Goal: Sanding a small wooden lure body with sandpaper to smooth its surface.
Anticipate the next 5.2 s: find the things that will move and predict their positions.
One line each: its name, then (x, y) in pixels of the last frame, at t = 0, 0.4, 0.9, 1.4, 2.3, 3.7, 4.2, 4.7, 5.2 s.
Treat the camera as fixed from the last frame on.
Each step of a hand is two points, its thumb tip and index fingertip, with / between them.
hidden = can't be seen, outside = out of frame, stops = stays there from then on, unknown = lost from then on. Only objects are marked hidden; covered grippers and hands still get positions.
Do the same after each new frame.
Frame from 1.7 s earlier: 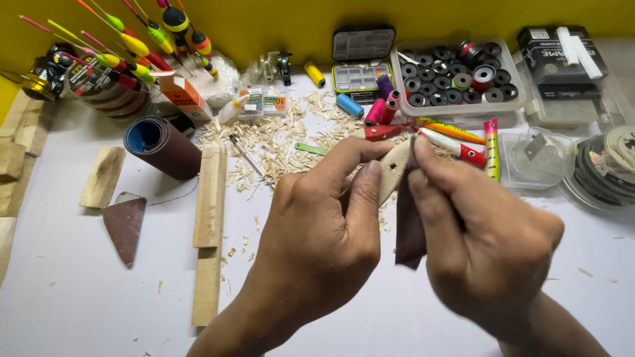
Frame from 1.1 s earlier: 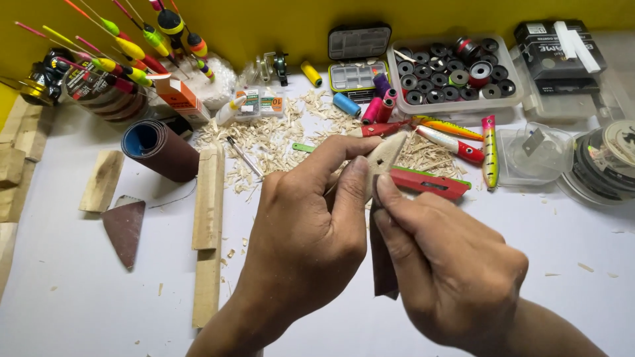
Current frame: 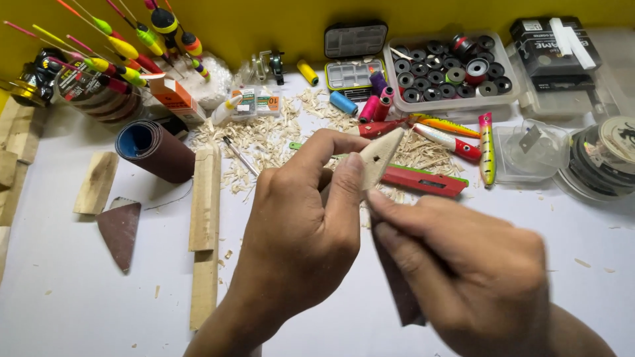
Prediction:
pale wooden lure body: (365, 174) (383, 207) (389, 212) (383, 200) (384, 205) (369, 140) (359, 137) (370, 167) (368, 171)
folded dark brown sandpaper piece: (399, 278) (457, 182) (444, 187) (451, 200) (455, 189) (432, 185) (467, 145) (444, 164) (397, 162)
left hand: (355, 161)/(375, 163) (379, 183)/(376, 219) (392, 244)/(400, 200) (384, 225)/(392, 176) (382, 233)/(393, 187) (352, 127)/(304, 62) (358, 148)/(362, 89) (382, 188)/(382, 117) (377, 191)/(379, 123)
right hand: (387, 231)/(375, 201) (443, 186)/(408, 166) (429, 218)/(420, 205) (454, 192)/(464, 227) (428, 222)/(416, 211) (419, 175)/(426, 206) (421, 166)/(504, 75) (415, 134)/(417, 111) (404, 195)/(383, 158)

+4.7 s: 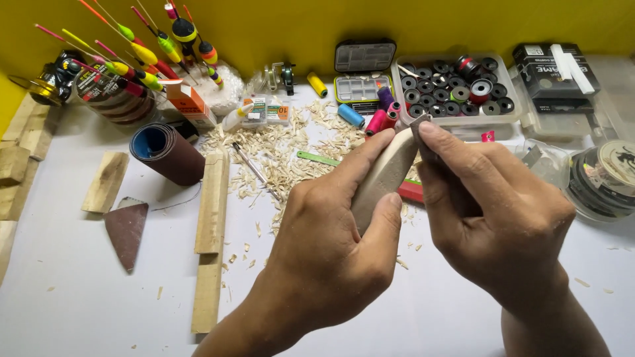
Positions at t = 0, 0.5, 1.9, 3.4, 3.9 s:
folded dark brown sandpaper piece: (451, 178) (408, 175) (414, 160) (417, 171) (417, 172)
left hand: (393, 198)/(394, 132) (388, 202)/(391, 138) (370, 222)/(400, 144) (370, 221)/(400, 148) (369, 219)/(398, 140)
right hand: (424, 149)/(427, 129) (414, 207)/(395, 171) (422, 183)/(404, 158) (425, 186)/(402, 170) (419, 185)/(404, 168)

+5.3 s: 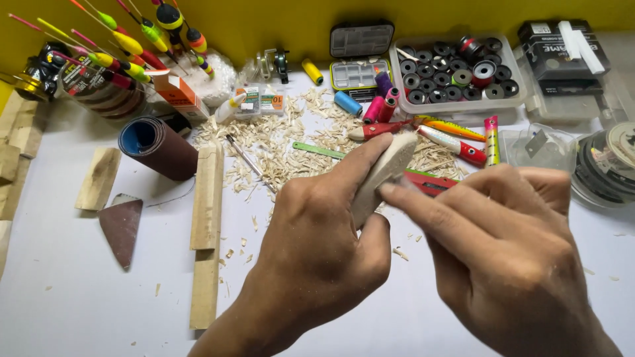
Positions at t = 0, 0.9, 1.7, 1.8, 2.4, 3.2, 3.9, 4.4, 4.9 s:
folded dark brown sandpaper piece: (405, 184) (402, 195) (408, 193) (403, 189) (423, 187) (426, 158) (410, 177) (411, 177) (405, 174)
left hand: (368, 216)/(403, 133) (367, 217)/(407, 147) (365, 214)/(408, 145) (366, 220)/(404, 149) (374, 229)/(420, 156) (368, 225)/(409, 150) (367, 223)/(402, 147) (368, 222)/(395, 168) (365, 222)/(390, 185)
right hand: (423, 200)/(387, 190) (421, 210)/(384, 193) (429, 207)/(389, 193) (419, 208)/(383, 188) (444, 198)/(405, 185) (448, 172)/(413, 161) (417, 197)/(388, 175) (416, 196)/(390, 177) (408, 199)/(388, 176)

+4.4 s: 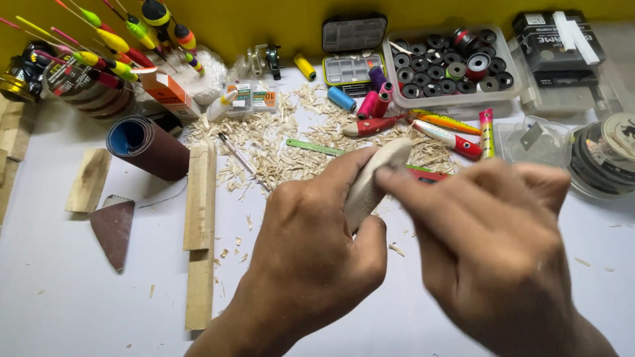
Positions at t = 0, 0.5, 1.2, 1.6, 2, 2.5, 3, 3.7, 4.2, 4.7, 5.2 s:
pale wooden lure body: (371, 185) (372, 182) (377, 189) (375, 183) (374, 188) (372, 187) (370, 186) (362, 176) (360, 177) (355, 178) (369, 163)
folded dark brown sandpaper piece: (402, 174) (395, 170) (406, 161) (417, 166) (396, 184) (402, 184) (405, 185) (420, 190) (422, 178) (390, 174) (447, 184)
left hand: (359, 220)/(386, 164) (357, 220)/(381, 182) (360, 226)/(387, 180) (359, 226)/(364, 209) (359, 226)/(380, 198) (357, 229)/(383, 199) (355, 222)/(381, 205) (346, 217)/(393, 161) (344, 220)/(383, 184) (343, 219)/(392, 150) (363, 201)/(381, 164)
right hand: (407, 193)/(381, 173) (399, 196)/(378, 173) (403, 194)/(386, 170) (414, 159)/(396, 145) (396, 215)/(374, 186) (398, 210)/(381, 180) (400, 207)/(386, 179) (412, 170)/(401, 154) (428, 158)/(408, 141) (406, 192)/(374, 174) (425, 150)/(414, 112)

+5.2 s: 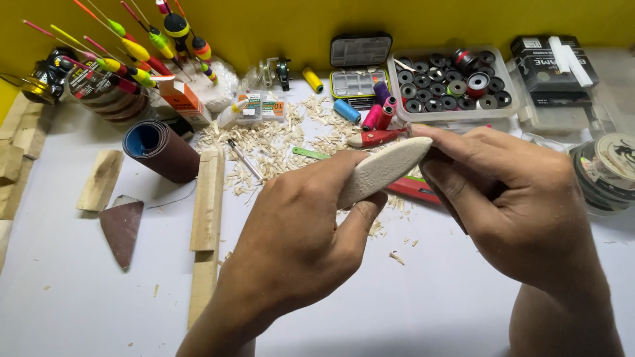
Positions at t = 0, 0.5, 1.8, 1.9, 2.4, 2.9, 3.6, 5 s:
pale wooden lure body: (377, 172) (384, 163) (379, 190) (383, 201) (382, 178) (373, 154) (379, 168) (386, 176)
folded dark brown sandpaper piece: (449, 193) (432, 199) (439, 244) (441, 249) (466, 196) (446, 177) (416, 157) (437, 155)
left hand: (371, 206)/(387, 172) (389, 197)/(374, 204) (339, 132)/(346, 133) (368, 167)/(369, 155) (382, 207)/(393, 160) (377, 180)/(361, 147) (374, 199)/(369, 172) (366, 213)/(383, 165)
right hand: (429, 162)/(419, 126) (404, 185)/(396, 176) (406, 237)/(448, 255) (406, 243)/(460, 256) (434, 165)/(418, 146) (415, 158)/(422, 133) (406, 175)/(399, 154) (418, 166)/(414, 148)

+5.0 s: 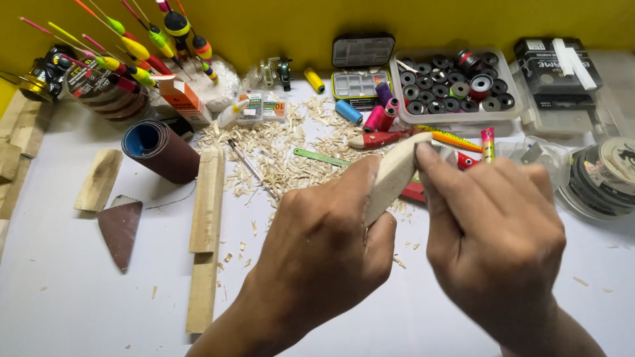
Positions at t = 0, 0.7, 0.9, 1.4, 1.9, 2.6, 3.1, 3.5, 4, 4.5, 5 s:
folded dark brown sandpaper piece: (443, 159) (428, 168) (418, 194) (418, 200) (428, 191) (441, 159) (446, 158) (426, 195) (431, 192) (429, 191) (436, 183)
left hand: (370, 216)/(387, 168) (370, 215)/(395, 144) (375, 218)/(389, 168) (381, 212)/(391, 176) (371, 218)/(393, 164) (362, 218)/(399, 149) (364, 221)/(388, 168) (367, 223)/(386, 176) (363, 225)/(389, 183) (358, 226)/(380, 190) (360, 228)/(384, 193)
right hand: (424, 169)/(419, 151) (411, 187)/(407, 165) (404, 216)/(395, 192) (405, 227)/(395, 197) (407, 207)/(400, 184) (427, 163)/(421, 153) (429, 167)/(423, 155) (404, 211)/(399, 195) (409, 211)/(401, 193) (407, 213)/(402, 190) (412, 201)/(411, 186)

